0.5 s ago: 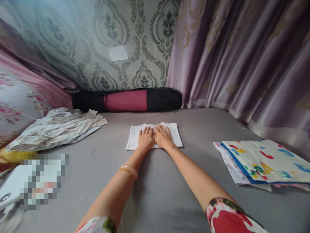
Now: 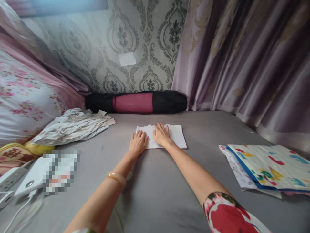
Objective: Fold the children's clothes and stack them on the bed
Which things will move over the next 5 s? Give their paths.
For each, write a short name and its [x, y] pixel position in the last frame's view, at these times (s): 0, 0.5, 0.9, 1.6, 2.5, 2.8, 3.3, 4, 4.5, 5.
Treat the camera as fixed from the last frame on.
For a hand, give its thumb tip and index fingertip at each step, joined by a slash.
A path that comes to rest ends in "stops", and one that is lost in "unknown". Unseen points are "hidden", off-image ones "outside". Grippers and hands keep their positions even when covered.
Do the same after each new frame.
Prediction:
left hand: [148, 137]/[147, 134] [142, 138]/[142, 134] [136, 137]/[138, 134] [133, 138]/[136, 133] [130, 134]/[132, 132] [138, 136]/[139, 131] [141, 138]/[143, 133] [144, 138]/[144, 134] stops
right hand: [155, 132]/[155, 127] [151, 133]/[153, 128] [145, 133]/[148, 128] [140, 133]/[142, 128] [134, 133]/[135, 129] [142, 132]/[144, 127] [146, 130]/[147, 126] [153, 131]/[154, 126] [155, 133]/[156, 128] [162, 134]/[163, 128]

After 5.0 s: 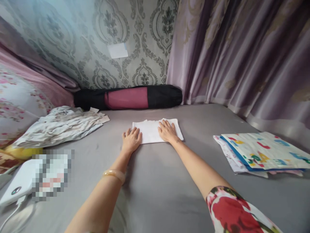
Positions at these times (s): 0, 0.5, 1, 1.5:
left hand: [141, 134]/[140, 130] [141, 134]/[140, 130] [141, 133]/[143, 130] [143, 124]/[143, 123]
right hand: [159, 128]/[159, 123] [168, 125]/[170, 121] [164, 126]/[165, 119] [169, 122]/[165, 120]

